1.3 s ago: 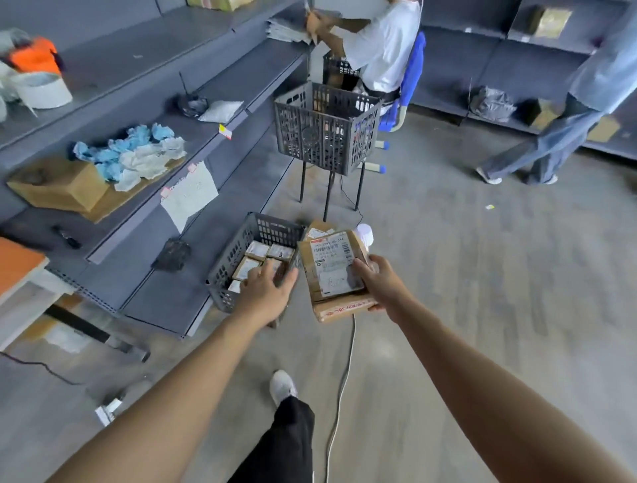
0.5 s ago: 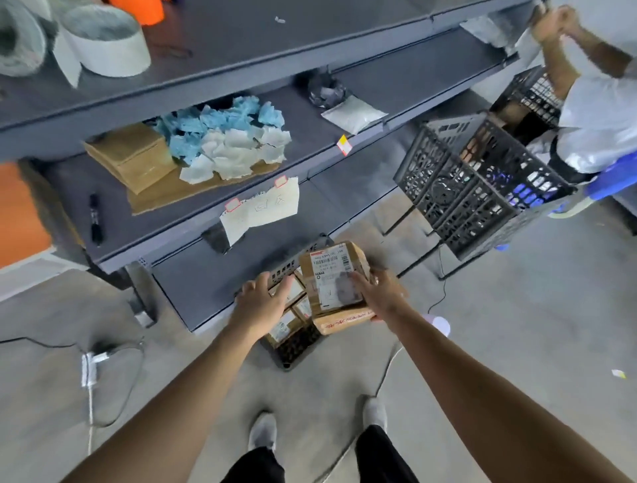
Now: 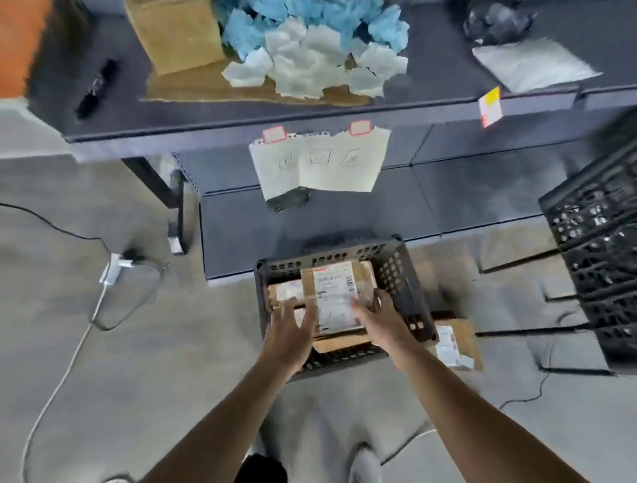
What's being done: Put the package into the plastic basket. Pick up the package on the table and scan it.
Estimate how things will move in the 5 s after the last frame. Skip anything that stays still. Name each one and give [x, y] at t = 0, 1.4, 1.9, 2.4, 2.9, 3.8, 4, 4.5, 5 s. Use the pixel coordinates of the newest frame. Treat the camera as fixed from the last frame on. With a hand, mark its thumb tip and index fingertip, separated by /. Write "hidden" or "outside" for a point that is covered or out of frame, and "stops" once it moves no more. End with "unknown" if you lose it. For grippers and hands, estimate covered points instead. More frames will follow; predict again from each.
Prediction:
small brown parcel with white shipping label: [335, 301] [292, 296] stops
left hand: [315, 297]/[297, 294] [303, 319]/[287, 301] [275, 387]/[226, 333] unknown
right hand: [348, 302]/[365, 297] [309, 292]/[318, 286] [326, 330]/[348, 280] unknown

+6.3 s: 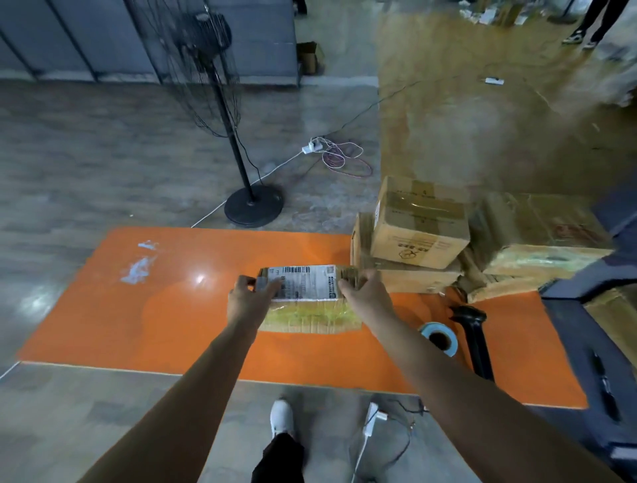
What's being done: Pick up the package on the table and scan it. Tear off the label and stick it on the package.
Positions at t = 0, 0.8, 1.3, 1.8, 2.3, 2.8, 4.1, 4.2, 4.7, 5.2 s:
oblong parcel wrapped in yellowish tape: [307, 298] [353, 308] [351, 303] [363, 305] [363, 305] [357, 305] [351, 306] [352, 306] [340, 302] [340, 302]
black handheld barcode scanner: [476, 340] [476, 340] [476, 340] [476, 340] [486, 341] [440, 311] [358, 311] [361, 311] [460, 330] [482, 323]
left hand: [278, 281]/[261, 285] [332, 330]/[324, 293] [405, 337]/[388, 281] [461, 358]/[454, 302] [450, 360]/[442, 301] [360, 347]/[346, 292] [320, 362]/[320, 307] [324, 360]/[323, 307] [395, 345]/[389, 290] [449, 344]/[436, 302]
right hand: [340, 281]/[358, 279] [383, 308]/[407, 294] [436, 322]/[457, 309] [480, 339]/[493, 334] [474, 331]/[477, 337] [423, 300]/[428, 316] [351, 293]/[354, 310] [356, 295]/[359, 313] [447, 320]/[451, 336] [471, 336]/[471, 329]

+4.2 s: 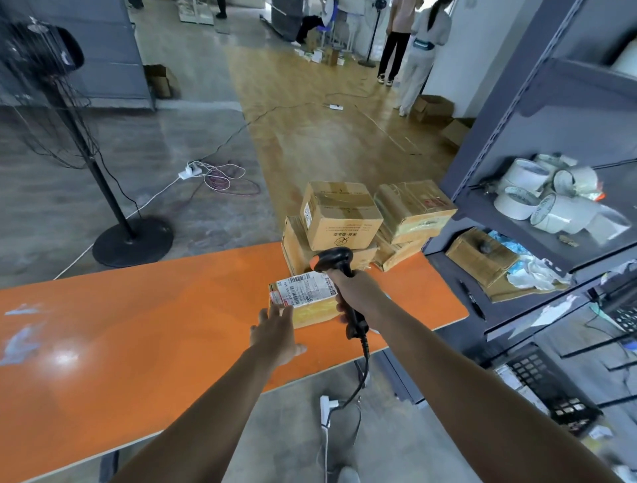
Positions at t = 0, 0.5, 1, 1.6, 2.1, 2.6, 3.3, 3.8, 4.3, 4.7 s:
black handheld barcode scanner: [342, 282] [402, 279] [405, 277] [409, 297] stops
light blue label roll: [375, 306] [375, 306] [375, 306] [377, 302] [379, 292] [381, 249] [378, 233] [376, 232] [382, 230] [388, 231]
left hand: [306, 347]/[288, 303] [357, 311]/[339, 271] [389, 300]/[371, 272] [391, 306]/[373, 282] [381, 297]/[360, 272] [376, 269]/[373, 255] [370, 249]/[362, 240] [361, 250]/[359, 240] [362, 247]/[355, 233] [362, 245]/[362, 234]
right hand: [328, 274]/[334, 289] [387, 279]/[394, 289] [398, 291]/[395, 287] [380, 291]/[381, 289] [385, 281]/[377, 280] [388, 244]/[382, 238] [377, 241]/[380, 225] [380, 236]/[377, 226] [384, 233]/[386, 233] [386, 231]/[385, 233]

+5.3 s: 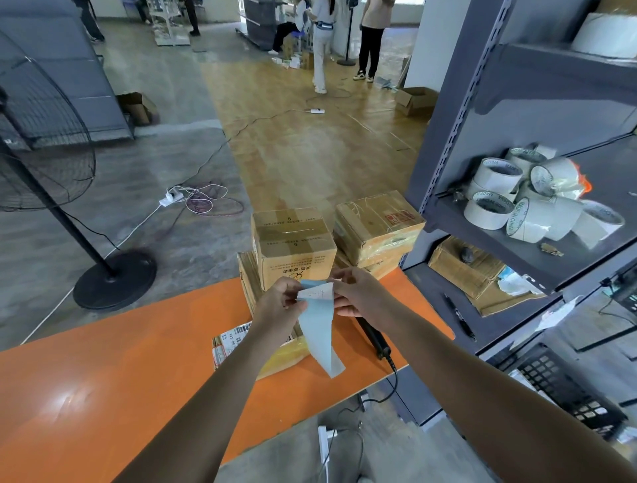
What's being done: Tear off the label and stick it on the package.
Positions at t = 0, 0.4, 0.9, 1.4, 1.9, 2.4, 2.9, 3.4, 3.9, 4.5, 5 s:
oblong parcel wrapped in yellowish tape: [247, 349] [247, 349] [247, 349] [247, 349] [247, 349] [247, 349] [247, 349] [270, 343] stops
light blue label roll: [316, 295] [330, 307] [341, 333] [335, 342] [340, 335] stops
small white sticker label: [316, 293] [316, 295] [316, 313] [311, 320] [296, 325] [288, 339] [267, 327] [268, 334] [269, 332] [264, 332] [270, 339]
left hand: [306, 302]/[307, 291] [309, 308]/[307, 296] [307, 331]/[310, 327] [301, 334]/[307, 328] [285, 337]/[289, 332] [271, 350]/[277, 346] [252, 338]/[244, 341] [246, 339]/[247, 338] [254, 349]/[267, 326] [244, 365]/[259, 348] [255, 378]/[212, 342]
right hand: [327, 282]/[331, 277] [339, 290]/[342, 286] [340, 326]/[341, 318] [328, 326]/[334, 325] [306, 316]/[310, 319] [296, 326]/[301, 332] [280, 313]/[284, 323] [279, 324]/[287, 330] [270, 321]/[289, 307] [277, 336]/[289, 305] [289, 352]/[296, 298]

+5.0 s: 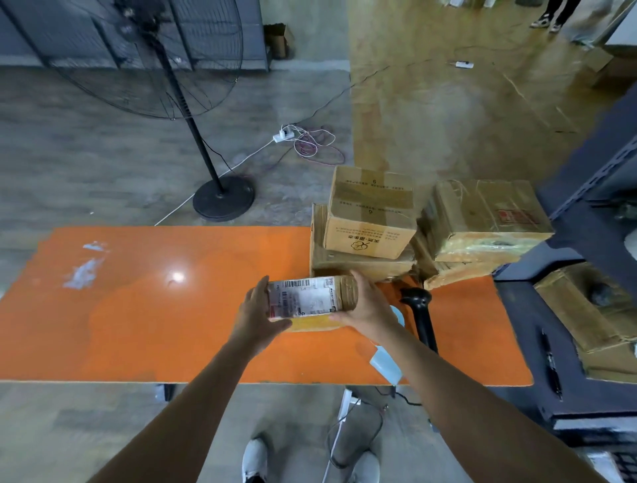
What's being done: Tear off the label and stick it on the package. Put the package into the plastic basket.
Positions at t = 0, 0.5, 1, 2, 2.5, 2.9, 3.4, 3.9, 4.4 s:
oblong parcel wrapped in yellowish tape: [312, 303] [322, 308] outside hidden outside outside outside outside [569, 468]
small white sticker label: [315, 298] [329, 289] outside hidden outside outside outside hidden hidden
left hand: [289, 327]/[263, 279] [297, 309]/[275, 273] outside/[406, 427] unknown
right hand: [328, 317]/[354, 268] [344, 312]/[379, 280] outside unknown

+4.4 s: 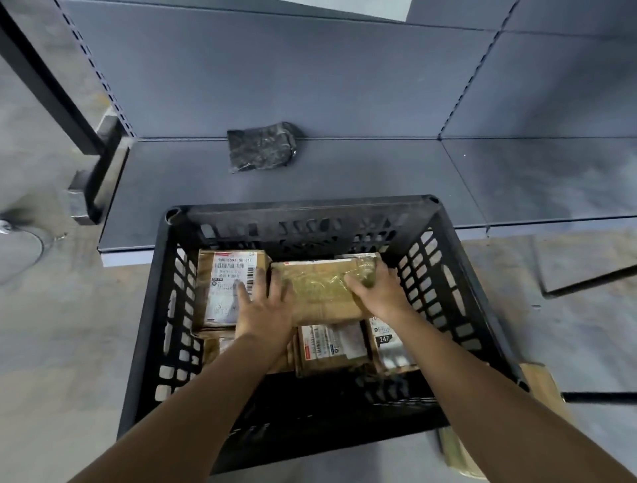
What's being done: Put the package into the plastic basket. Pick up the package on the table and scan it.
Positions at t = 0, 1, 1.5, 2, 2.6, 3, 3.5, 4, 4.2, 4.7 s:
left hand: [282, 318]/[287, 271] [322, 284]/[285, 221] unknown
right hand: [342, 274]/[373, 259] [374, 254]/[403, 196] unknown

